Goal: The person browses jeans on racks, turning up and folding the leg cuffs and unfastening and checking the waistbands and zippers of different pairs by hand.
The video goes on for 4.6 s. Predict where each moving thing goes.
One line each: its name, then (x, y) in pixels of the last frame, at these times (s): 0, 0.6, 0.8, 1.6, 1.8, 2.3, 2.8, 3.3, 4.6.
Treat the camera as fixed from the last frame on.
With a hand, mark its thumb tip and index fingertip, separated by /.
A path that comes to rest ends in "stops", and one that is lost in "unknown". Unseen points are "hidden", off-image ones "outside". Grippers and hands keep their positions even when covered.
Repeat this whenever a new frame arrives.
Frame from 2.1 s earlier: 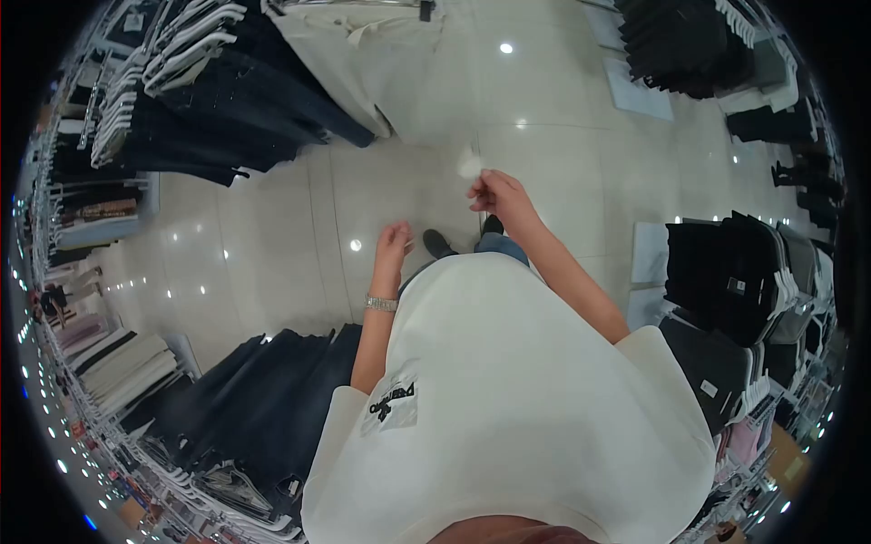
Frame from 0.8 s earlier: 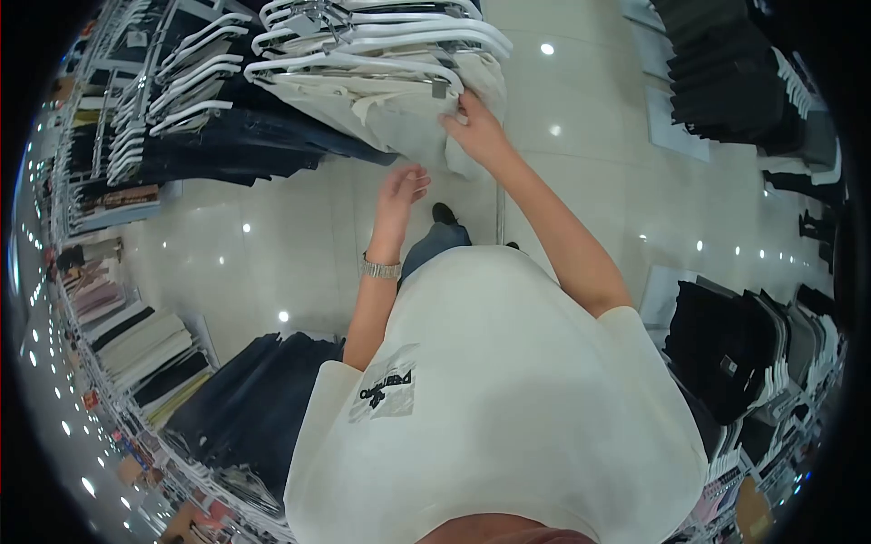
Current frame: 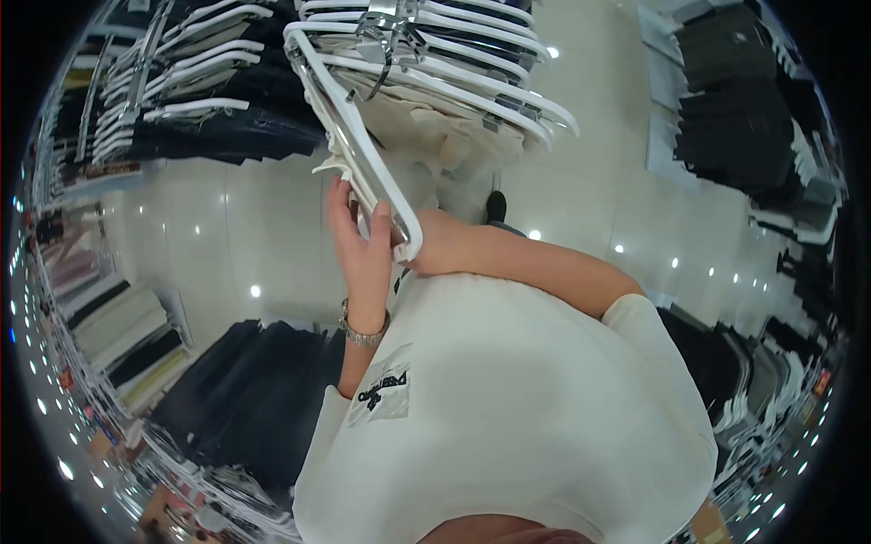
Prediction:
cream trousers on white hangers: (357, 156) (452, 124) (460, 120) (451, 140) (448, 135) (463, 136) (489, 136) (455, 130) (452, 115)
beige trousers on a white hanger: hidden (474, 68) (474, 68) (447, 84) (429, 82) (450, 84) (431, 67) (437, 74) (415, 73)
left hand: (381, 206)/(350, 179) (452, 163)/(419, 140) (473, 148)/(444, 123) (470, 139)/(461, 127) (472, 142)/(463, 130) (479, 147)/(454, 127) (539, 138)/(542, 99) (518, 137)/(515, 113) (543, 143)/(530, 123)
right hand: (398, 254)/(395, 244) (546, 166)/(545, 152) (523, 164)/(522, 145) (477, 110)/(472, 97) (449, 102)/(448, 92) (477, 114)/(468, 117) (479, 120)/(462, 124) (483, 75)/(477, 72) (454, 33)/(448, 27)

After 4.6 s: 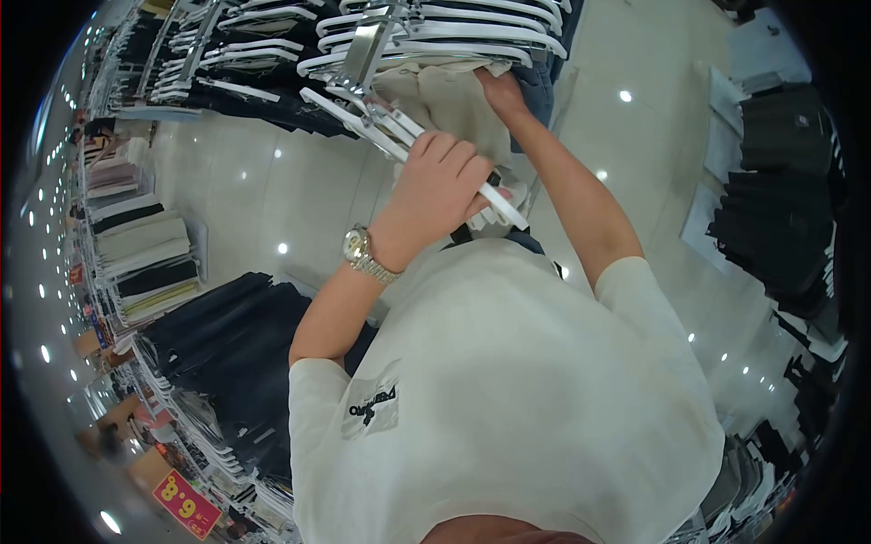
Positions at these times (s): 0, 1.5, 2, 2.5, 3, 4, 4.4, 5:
cream trousers on white hangers: (415, 152) (399, 123) (394, 130) (396, 127) (397, 126) (386, 125) (393, 115) (400, 125)
beige trousers on a white hanger: (435, 95) (424, 102) (413, 107) (412, 102) (403, 110) hidden hidden hidden
blue jeans on a white hanger: hidden (519, 132) (501, 130) (485, 114) (494, 132) (446, 148) (413, 137) (421, 144)
left hand: (497, 193)/(483, 172) (489, 169)/(497, 128) (488, 165)/(486, 138) (488, 165)/(484, 137) (485, 164)/(485, 137) (483, 167)/(475, 139) (478, 175)/(467, 142) (470, 181)/(456, 148)
right hand: (476, 63)/(476, 55) (471, 180)/(479, 178) (525, 154)/(526, 151) (476, 169)/(486, 160) (516, 132)/(526, 144) (499, 127)/(486, 107) (433, 86)/(436, 84) (466, 79)/(488, 81)

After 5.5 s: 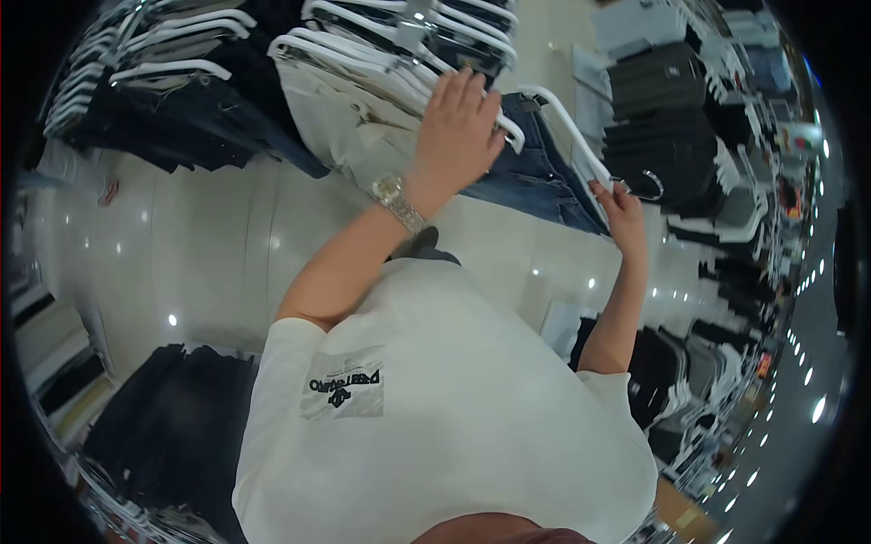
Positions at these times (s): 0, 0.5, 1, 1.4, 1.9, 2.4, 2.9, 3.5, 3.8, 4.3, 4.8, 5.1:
cream trousers on white hangers: (361, 116) (376, 141) (370, 107) stops
blue jeans on a white hanger: (542, 180) (595, 283) (585, 385) (393, 308) (284, 212) (331, 185) (336, 196) (341, 206) (338, 212) (342, 229) (351, 242) (362, 253)
left hand: (500, 129)/(499, 93) (522, 211)/(535, 170) (448, 271)/(448, 262) (335, 275)/(333, 276) (289, 260)/(290, 263) (293, 270)/(296, 275) (267, 265)/(268, 271) (263, 265)/(267, 270) (265, 254)/(266, 263) (270, 253)/(270, 261) (280, 279)/(277, 288) (292, 292)/(288, 291)
right hand: (598, 187)/(603, 191) (670, 293)/(678, 286) (661, 323)/(675, 307) (518, 196)/(538, 167) (399, 107)/(419, 94) (445, 202)/(461, 181) (400, 209)/(398, 196) (386, 259)/(386, 258) (394, 262)/(389, 271) (383, 299)/(384, 297) (388, 314)/(391, 306) (388, 317)/(386, 308)

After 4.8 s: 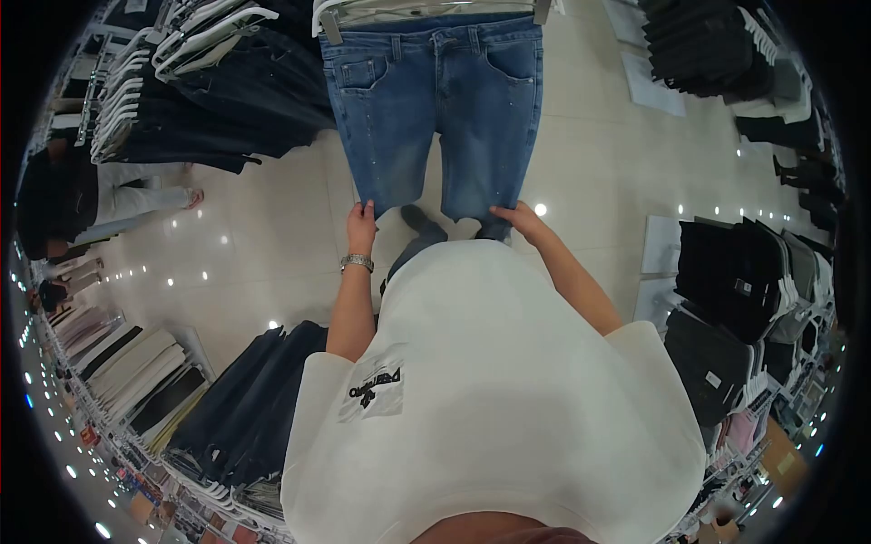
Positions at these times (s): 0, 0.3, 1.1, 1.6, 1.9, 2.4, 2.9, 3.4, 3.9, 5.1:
blue jeans on a white hanger: (435, 116) (440, 114) (494, 103) (473, 120) (469, 124) (485, 117) (487, 121) (481, 130) (483, 133) (482, 124)
left hand: (371, 199)/(370, 211) (386, 215)/(382, 217) (457, 197)/(465, 197) (416, 176)/(422, 175) (421, 184)/(434, 181) (431, 189)/(441, 183) (439, 202)/(450, 199) (418, 190)/(429, 187) (412, 192)/(420, 184) (406, 184)/(421, 183)
right hand: (491, 207)/(492, 206) (492, 209)/(488, 207) (504, 194)/(490, 184) (496, 194)/(486, 195) (511, 176)/(492, 183) (495, 199)/(482, 188) (502, 183)/(489, 180) (524, 164)/(501, 170) (504, 194)/(485, 183) (484, 190)/(474, 175)

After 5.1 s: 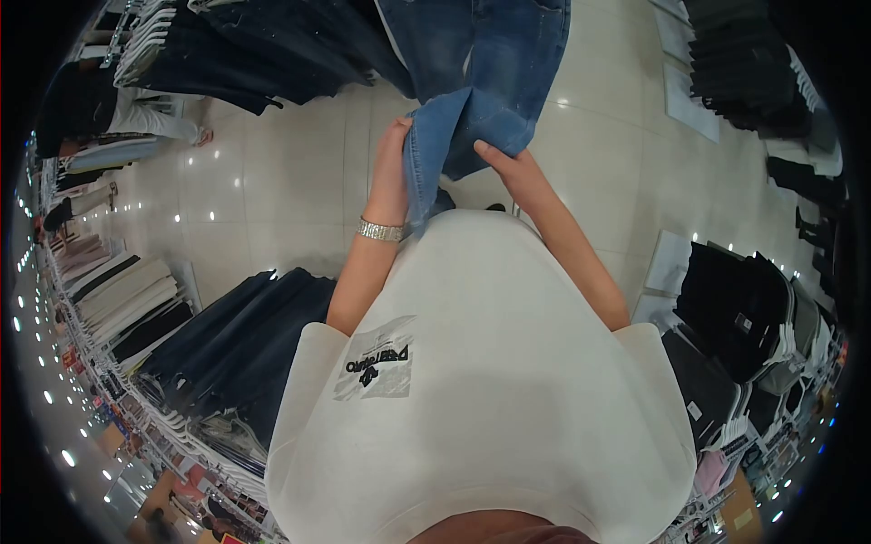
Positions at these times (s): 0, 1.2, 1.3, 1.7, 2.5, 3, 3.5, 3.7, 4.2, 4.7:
blue jeans on a white hanger: (493, 75) (489, 94) (492, 96) (489, 97) (490, 94) (490, 95) (492, 95) (491, 94) (491, 84) (495, 85)
left hand: (404, 122)/(421, 124) (404, 139)/(416, 136) (401, 139)/(416, 137) (412, 150)/(416, 148) (455, 187)/(459, 174) (424, 153)/(437, 157) (455, 186)/(458, 182) (450, 174)/(456, 173) (435, 161)/(443, 158) (433, 151)/(440, 152)
right hand: (485, 140)/(479, 128) (507, 131)/(484, 135) (494, 144)/(476, 144) (499, 137)/(487, 134) (484, 144)/(474, 145) (494, 141)/(482, 150) (509, 142)/(494, 144) (507, 137)/(491, 142) (461, 175)/(462, 131) (502, 140)/(488, 137)

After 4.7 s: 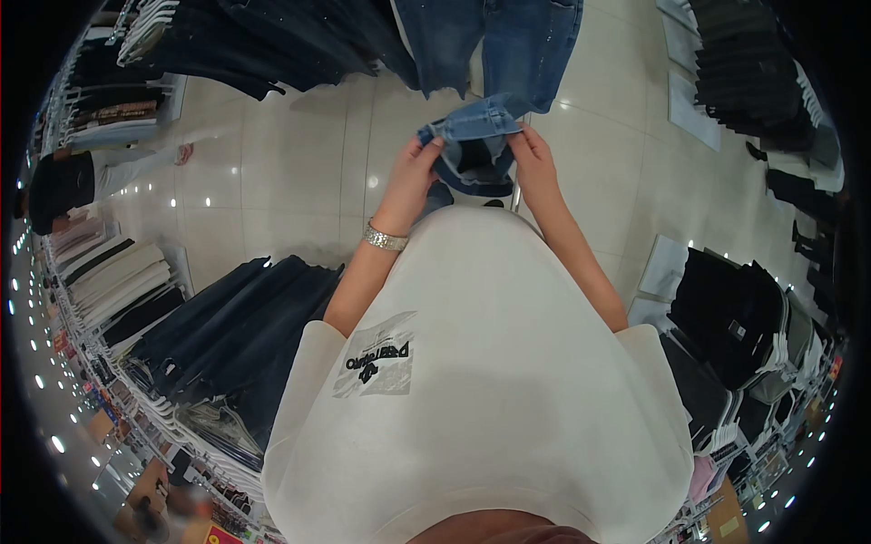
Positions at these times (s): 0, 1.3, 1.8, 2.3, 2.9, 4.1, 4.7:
left hand: (440, 137)/(448, 139) (466, 169)/(441, 114) (455, 152)/(462, 131) (441, 145)/(449, 148) (434, 140)/(447, 153) (432, 126)/(449, 139) (421, 119)/(435, 137)
right hand: (511, 130)/(497, 127) (517, 126)/(498, 129) (495, 137)/(480, 142) (490, 144)/(483, 157) (502, 139)/(490, 150) (494, 143)/(478, 153) (481, 159)/(466, 166)

